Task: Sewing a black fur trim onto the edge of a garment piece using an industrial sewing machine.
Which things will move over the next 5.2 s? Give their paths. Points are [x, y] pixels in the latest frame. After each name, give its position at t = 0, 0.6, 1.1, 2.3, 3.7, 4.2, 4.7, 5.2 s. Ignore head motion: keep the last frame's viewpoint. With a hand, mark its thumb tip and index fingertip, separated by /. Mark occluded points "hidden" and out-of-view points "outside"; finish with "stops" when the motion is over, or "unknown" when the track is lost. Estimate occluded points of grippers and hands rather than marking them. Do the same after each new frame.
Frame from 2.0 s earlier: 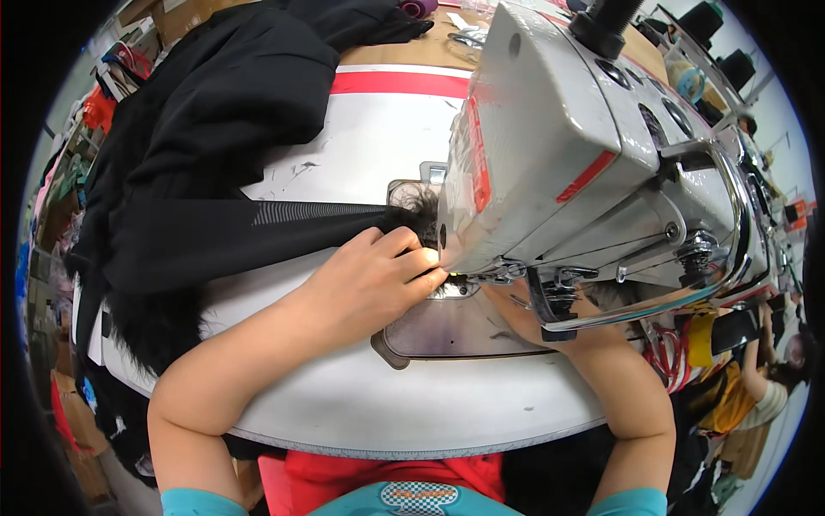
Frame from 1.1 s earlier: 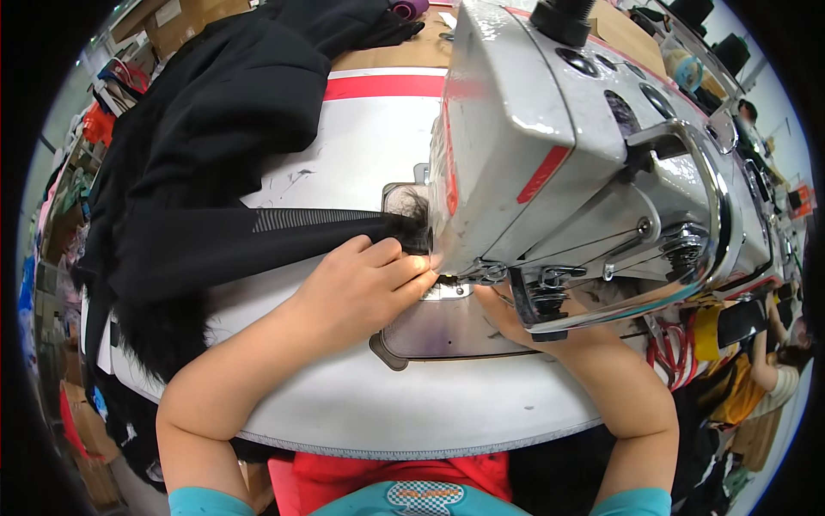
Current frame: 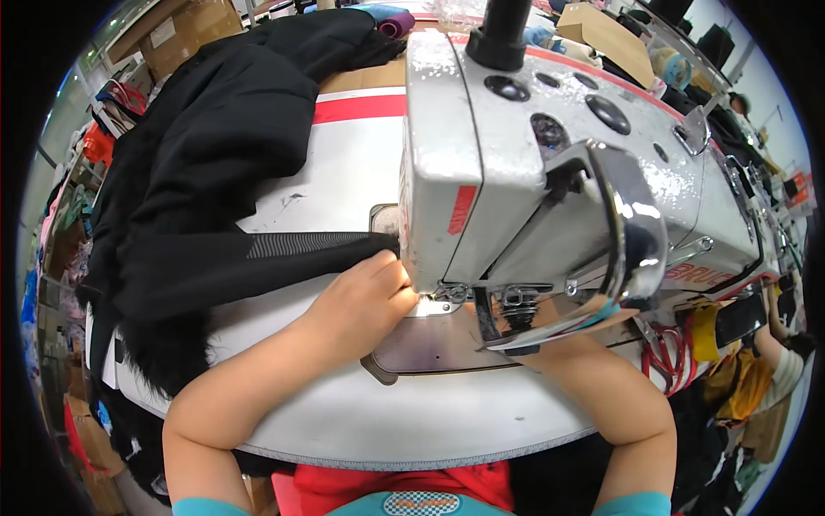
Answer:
left hand: [396, 311]/[403, 301] [396, 313]/[416, 301] [391, 308]/[411, 283] [388, 304]/[405, 285] [400, 317]/[412, 301] [395, 313]/[401, 301] [398, 325]/[414, 308] [392, 310]/[406, 288]
right hand: [466, 328]/[471, 314] [472, 320]/[470, 309] [487, 299]/[477, 278] [481, 310]/[493, 307] [464, 329]/[457, 315] [468, 314]/[458, 295] [472, 324]/[459, 307] [494, 312]/[481, 297]

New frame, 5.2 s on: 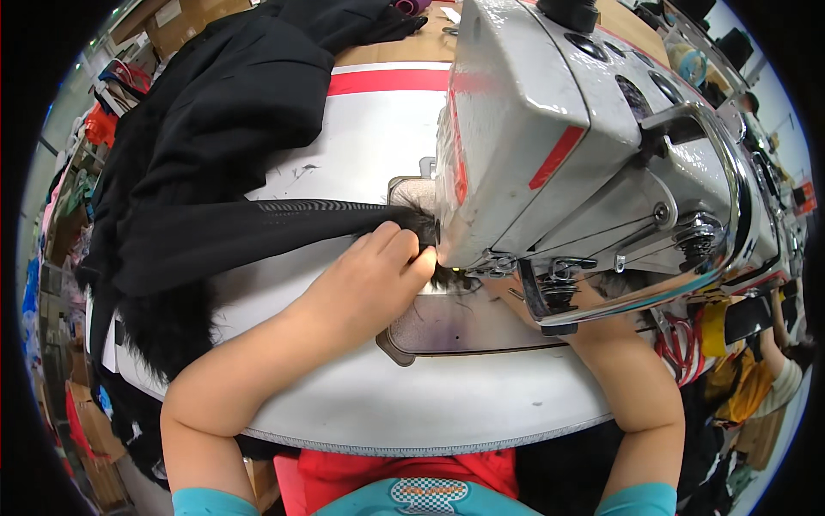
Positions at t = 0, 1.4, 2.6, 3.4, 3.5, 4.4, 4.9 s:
black garment with sheer fur-cuffed sleeve: [211, 178] [213, 182] [214, 164] [205, 159] [196, 153] [156, 228] [159, 249]
black fur trim strip: hidden hidden hidden [628, 269] [628, 269] [566, 416] [445, 428]
small red thread snips: hidden hidden hidden hidden [566, 244] [589, 275] [589, 275]
left hand: [410, 287]/[425, 265] [431, 290]/[433, 271] [422, 303]/[429, 282] [387, 243]/[396, 234] [300, 188]/[301, 167] [381, 357]/[331, 291] [458, 458]/[459, 407]
right hand: [512, 294]/[498, 278] [487, 290]/[481, 275] [491, 298]/[484, 278] [510, 280]/[509, 276] [547, 270]/[548, 254] [616, 425]/[646, 403] [491, 444]/[486, 438]

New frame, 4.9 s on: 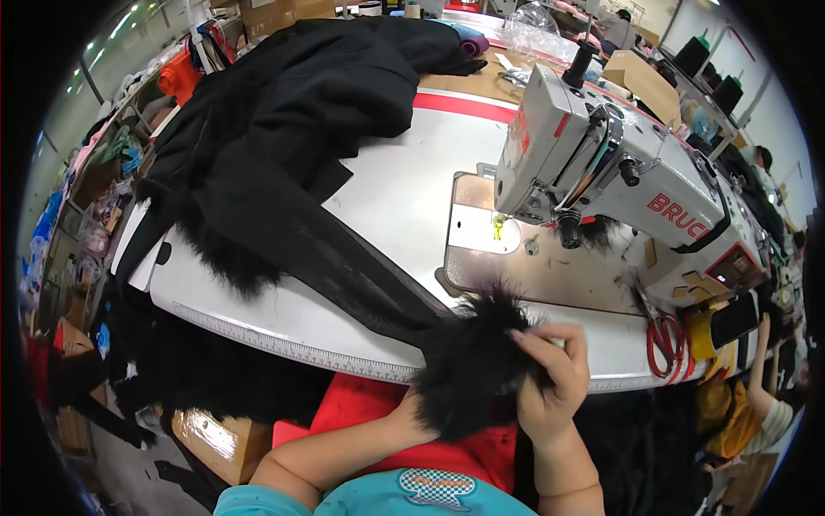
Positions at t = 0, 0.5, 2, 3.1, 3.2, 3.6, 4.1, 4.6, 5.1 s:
black garment with sheer fur-cuffed sleeve: [284, 161] [273, 174] [276, 181] [280, 167] [286, 165] [288, 159] [295, 140] [330, 129] [335, 124]
black fur trim strip: [477, 361] [402, 382] [418, 396] [428, 292] [427, 295] [423, 294] [441, 278] [493, 272] [484, 252]
left hand: [482, 399]/[488, 351] [371, 392]/[388, 362] [356, 356]/[398, 344] [417, 291]/[407, 254] [425, 302]/[411, 240] [457, 269]/[455, 249] [458, 243]/[448, 221] [487, 246]/[498, 228] [461, 237]/[468, 231]
right hand: [522, 354]/[522, 334] [441, 362]/[432, 343] [455, 347]/[424, 344] [459, 309]/[478, 257] [462, 307]/[479, 254] [486, 311]/[469, 298] [485, 297]/[467, 277] [520, 266]/[512, 253] [522, 273]/[513, 261]

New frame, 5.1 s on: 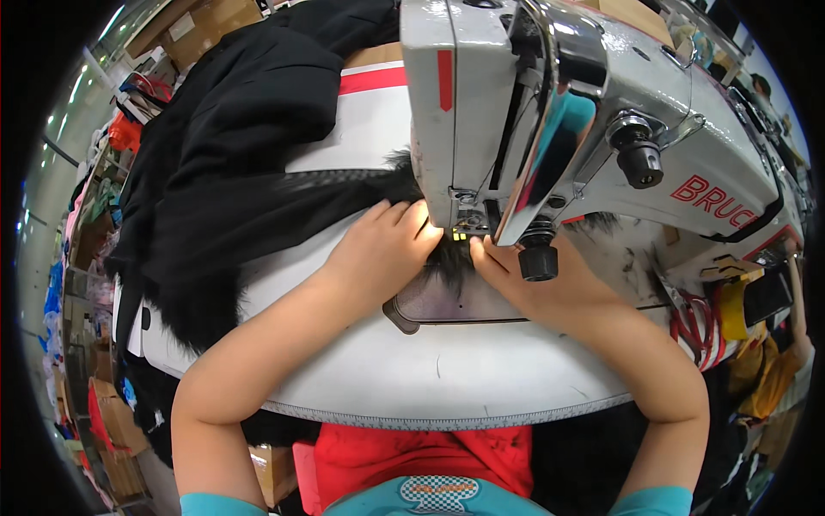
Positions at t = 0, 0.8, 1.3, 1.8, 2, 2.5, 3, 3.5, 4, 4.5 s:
black garment with sheer fur-cuffed sleeve: [226, 165] [235, 165] [239, 160] [241, 160] [242, 163] [242, 163] [237, 168] [236, 172] [235, 161] [238, 158]
black fur trim strip: [451, 258] [461, 267] [457, 259] [469, 268] [466, 275] [460, 271] [453, 271] [461, 280] [462, 269] [463, 279]
left hand: [417, 247]/[423, 238] [430, 292]/[438, 280] [416, 267]/[426, 246] [436, 293]/[447, 265] [438, 293]/[446, 270] [427, 266]/[440, 247] [426, 264]/[448, 243] [433, 270]/[441, 260] [431, 277]/[446, 254] [424, 292]/[443, 260]
right hand: [499, 283]/[485, 270] [498, 279]/[484, 270] [487, 264]/[492, 242] [495, 287]/[478, 270] [493, 278]/[480, 264] [505, 265]/[506, 251] [499, 264]/[479, 256] [487, 287]/[474, 268] [474, 274]/[473, 270] [483, 287]/[479, 271]

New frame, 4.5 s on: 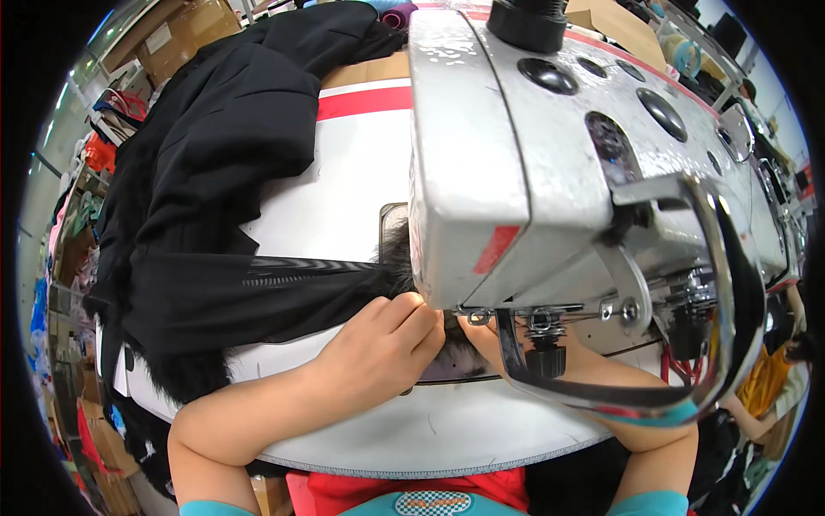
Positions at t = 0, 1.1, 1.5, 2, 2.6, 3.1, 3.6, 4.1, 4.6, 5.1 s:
black fur trim strip: [454, 333] [455, 337] [453, 335] [458, 325] [456, 323] [451, 316] [467, 350] [451, 330] [453, 326] [455, 323]
left hand: [415, 348]/[434, 317] [424, 347]/[439, 325] [420, 342]/[432, 320] [420, 327]/[428, 312] [418, 326]/[427, 307] [416, 319]/[425, 305] [435, 372]/[450, 340] [407, 345]/[412, 336] [416, 337]/[428, 317] [415, 330]/[427, 312]
right hand: [475, 339]/[470, 321] [474, 338]/[464, 323] [477, 337]/[463, 323] [480, 338]/[470, 318] [483, 349]/[476, 324] [481, 316]/[478, 305] [468, 333]/[467, 320] [481, 338]/[472, 315] [468, 340]/[461, 321] [481, 331]/[465, 318]

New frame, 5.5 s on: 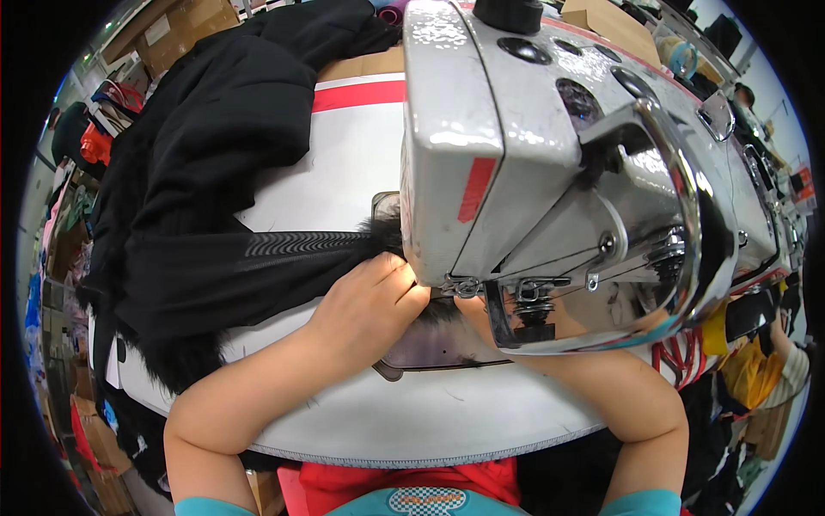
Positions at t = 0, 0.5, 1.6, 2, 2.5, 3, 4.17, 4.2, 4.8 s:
right hand: [470, 319]/[457, 306] [469, 326]/[456, 315] [474, 326]/[463, 319] [476, 324]/[467, 319] [483, 306]/[477, 303] [490, 305]/[490, 299] [469, 306]/[459, 267] [464, 315]/[455, 270] [465, 333]/[454, 309]

